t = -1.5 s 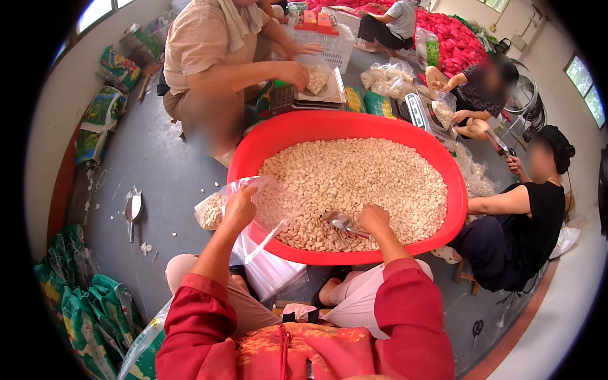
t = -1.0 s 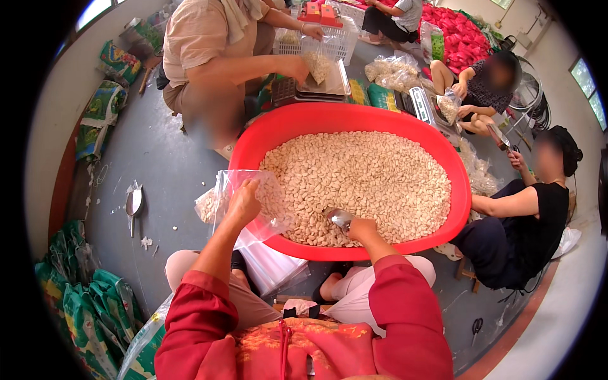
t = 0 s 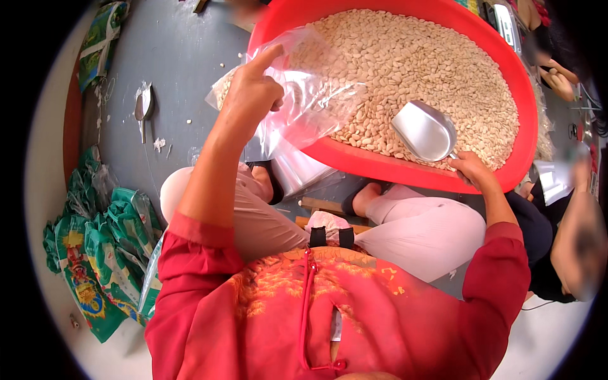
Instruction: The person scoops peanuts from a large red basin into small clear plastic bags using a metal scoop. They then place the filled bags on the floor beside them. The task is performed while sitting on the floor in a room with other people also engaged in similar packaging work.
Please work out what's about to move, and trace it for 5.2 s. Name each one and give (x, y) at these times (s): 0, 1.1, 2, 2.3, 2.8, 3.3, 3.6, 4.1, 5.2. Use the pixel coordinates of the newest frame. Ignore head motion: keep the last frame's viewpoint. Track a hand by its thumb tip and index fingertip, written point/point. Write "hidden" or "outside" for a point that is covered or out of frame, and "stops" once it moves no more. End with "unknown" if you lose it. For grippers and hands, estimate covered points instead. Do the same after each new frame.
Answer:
metal scoop: (426, 132) (416, 105) (400, 98) (389, 82) (427, 102) (390, 101) (438, 122) (405, 135) (398, 134)
small clear plastic bag: (304, 95) (315, 84) (347, 100) (346, 104) (346, 108) (337, 106) (342, 110) (235, 38) (231, 89)
left hand: (278, 90)/(286, 55) (359, 91)/(367, 64) (317, 104)/(327, 70) (319, 108)/(327, 79) (335, 107)/(340, 76) (321, 103)/(326, 73) (326, 102)/(333, 68) (161, 30)/outside (291, 155)/(288, 154)
right hand: (446, 158)/(451, 165) (444, 140)/(451, 151) (410, 115)/(414, 125) (396, 98)/(397, 108) (459, 136)/(462, 149) (429, 115)/(447, 110) (458, 147)/(469, 156) (427, 159)/(436, 162) (426, 160)/(437, 161)

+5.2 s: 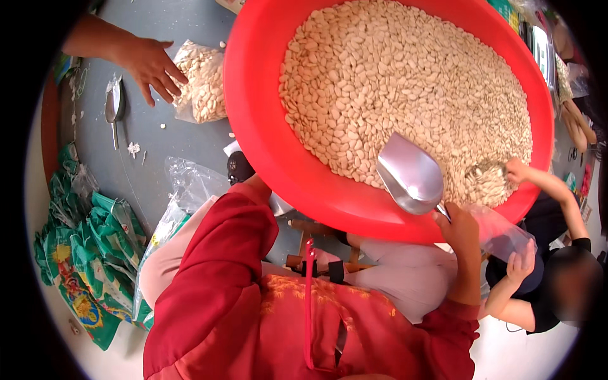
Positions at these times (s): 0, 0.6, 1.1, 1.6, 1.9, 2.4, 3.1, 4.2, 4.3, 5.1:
metal scoop: (411, 175) (411, 171) (415, 171) (413, 172) (410, 175) (410, 178) (417, 154) hidden hidden (440, 225)
small clear plastic bag: hidden hidden hidden hidden hidden (216, 149) (266, 155) (404, 161) (407, 159) (381, 175)
left hand: (282, 165)/(279, 163) (240, 140)/(240, 145) (271, 156)/(257, 161) (274, 162)/(269, 161) (290, 166)/(281, 169) (229, 156)/(230, 157) (280, 177)/(279, 176) (317, 173)/(331, 160) (313, 163)/(326, 149) (371, 188)/(372, 182)
right hand: (437, 215)/(447, 215) (438, 217)/(447, 211) (441, 220)/(450, 214) (441, 224)/(449, 214) (439, 225)/(449, 219) (442, 228)/(450, 219) (420, 176)/(424, 169) (448, 168)/(440, 165) (451, 168)/(443, 168) (400, 195)/(382, 192)

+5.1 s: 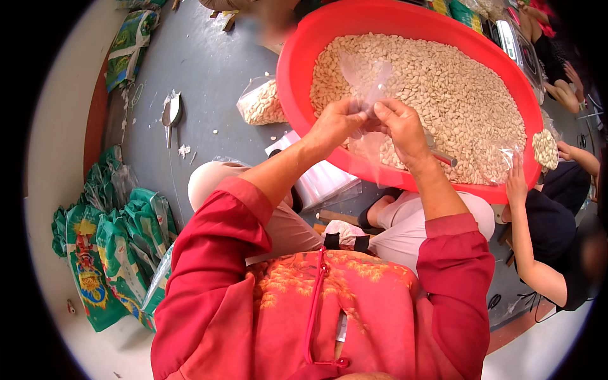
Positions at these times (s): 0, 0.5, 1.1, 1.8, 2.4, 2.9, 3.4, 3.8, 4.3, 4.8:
metal scoop: (432, 150) (432, 150) (432, 150) (432, 150) (420, 143) (415, 149) (351, 111) (430, 109) (381, 113) (404, 105)
small clear plastic bag: (368, 100) (347, 96) (350, 99) (352, 107) (336, 100) (319, 100) (322, 101) (342, 118) (344, 107) (350, 106)
left hand: (366, 113)/(367, 115) (357, 99)/(362, 106) (365, 128)/(362, 121) (317, 104)/(331, 104) (301, 86)/(314, 69) (282, 101)/(292, 70) (292, 100)/(299, 70) (340, 92)/(342, 68) (384, 118)/(392, 84) (336, 96)/(339, 69)
right hand: (379, 102)/(370, 108) (369, 122)/(375, 99) (360, 124)/(359, 116) (384, 114)/(379, 118) (432, 158)/(437, 156) (441, 163)/(446, 158) (366, 135)/(369, 136) (453, 146)/(455, 146) (399, 137)/(404, 135) (445, 139)/(449, 131)

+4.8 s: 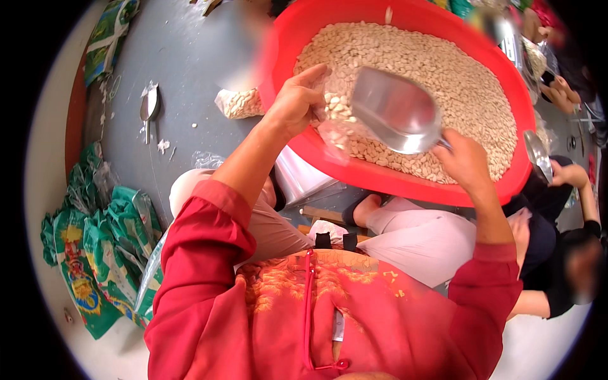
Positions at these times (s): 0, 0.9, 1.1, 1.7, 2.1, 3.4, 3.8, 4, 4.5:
metal scoop: (397, 111) (358, 72) (400, 81) (373, 118) (417, 116) (392, 123) (391, 123) (395, 128) (399, 142)
small clear plastic bag: (337, 109) (335, 114) (345, 118) (343, 127) (298, 81) (241, 91) stops
left hand: (322, 99)/(326, 67) (311, 125)/(315, 89) (328, 118)/(330, 86) (337, 119)/(342, 86) (250, 71)/(251, 29) (209, 97)/(210, 86) (301, 159)/(301, 157) (307, 160)/(304, 159) (260, 139)/(264, 141)
right hand: (437, 148)/(442, 138) (377, 103)/(381, 106) (425, 118)/(427, 119) (419, 122)/(425, 114) (444, 150)/(447, 157) (430, 157)/(436, 157) (427, 163)/(434, 159) (428, 170)/(435, 164) (431, 172)/(439, 164)

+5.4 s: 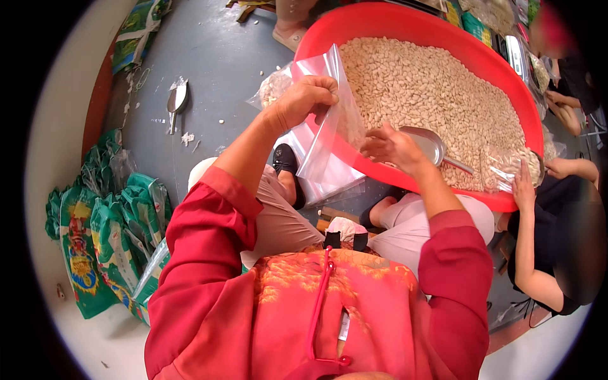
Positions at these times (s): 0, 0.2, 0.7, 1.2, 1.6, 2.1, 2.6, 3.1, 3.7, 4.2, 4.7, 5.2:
metal scoop: (425, 147) (425, 147) (425, 147) (425, 147) (425, 147) (425, 147) (425, 147) (421, 149) (444, 115) (440, 93) (435, 126) (425, 114)
small clear plastic bag: (328, 109) (337, 116) (362, 134) (360, 135) (369, 141) (368, 103) (359, 119) (354, 109) (345, 96) (346, 101) (359, 111) (369, 109)
left hand: (333, 97)/(331, 100) (336, 109)/(334, 112) (371, 108)/(367, 115) (366, 105)/(366, 113) (380, 120)/(377, 126) (352, 98)/(361, 92) (336, 104)/(337, 103) (337, 95)/(351, 90) (333, 102)/(349, 90) (353, 95)/(361, 75) (405, 114)/(411, 92) (366, 102)/(371, 76)
right hand: (383, 123)/(366, 136) (373, 111)/(363, 108) (384, 107)/(389, 91) (394, 106)/(395, 90) (385, 106)/(382, 94) (412, 110)/(412, 105) (411, 121)/(413, 114) (439, 169)/(444, 164) (446, 136)/(448, 142) (446, 125)/(449, 131) (451, 162)/(454, 160) (458, 147)/(464, 146)

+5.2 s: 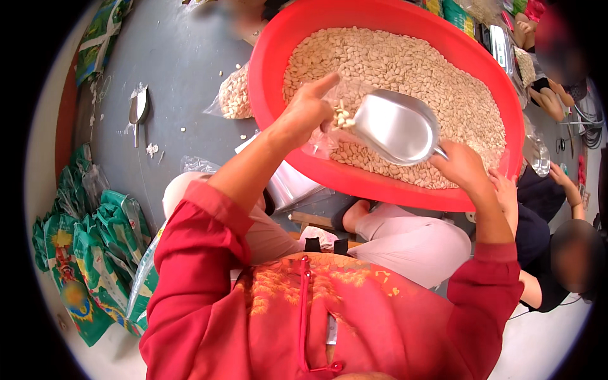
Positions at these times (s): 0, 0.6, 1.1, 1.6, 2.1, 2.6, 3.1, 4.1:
metal scoop: (397, 127) (368, 78) (401, 88) (349, 135) (419, 113) (413, 113) (405, 125) (399, 141)
small clear plastic bag: (334, 118) (332, 115) (341, 117) (325, 136) (326, 112) (217, 59) (241, 88) (241, 88)
left hand: (329, 116)/(336, 81) (306, 147)/(311, 111) (323, 127)/(323, 95) (324, 138)/(334, 100) (297, 99)/(301, 57) (191, 38)/(195, 7) (239, 120)/(239, 118) (222, 107)/(222, 109)
right hand: (433, 158)/(440, 155) (364, 91)/(366, 98) (423, 125)/(427, 131) (389, 144)/(394, 140) (433, 160)/(434, 166) (432, 166)/(434, 166) (427, 170)/(433, 168) (430, 180)/(435, 174)

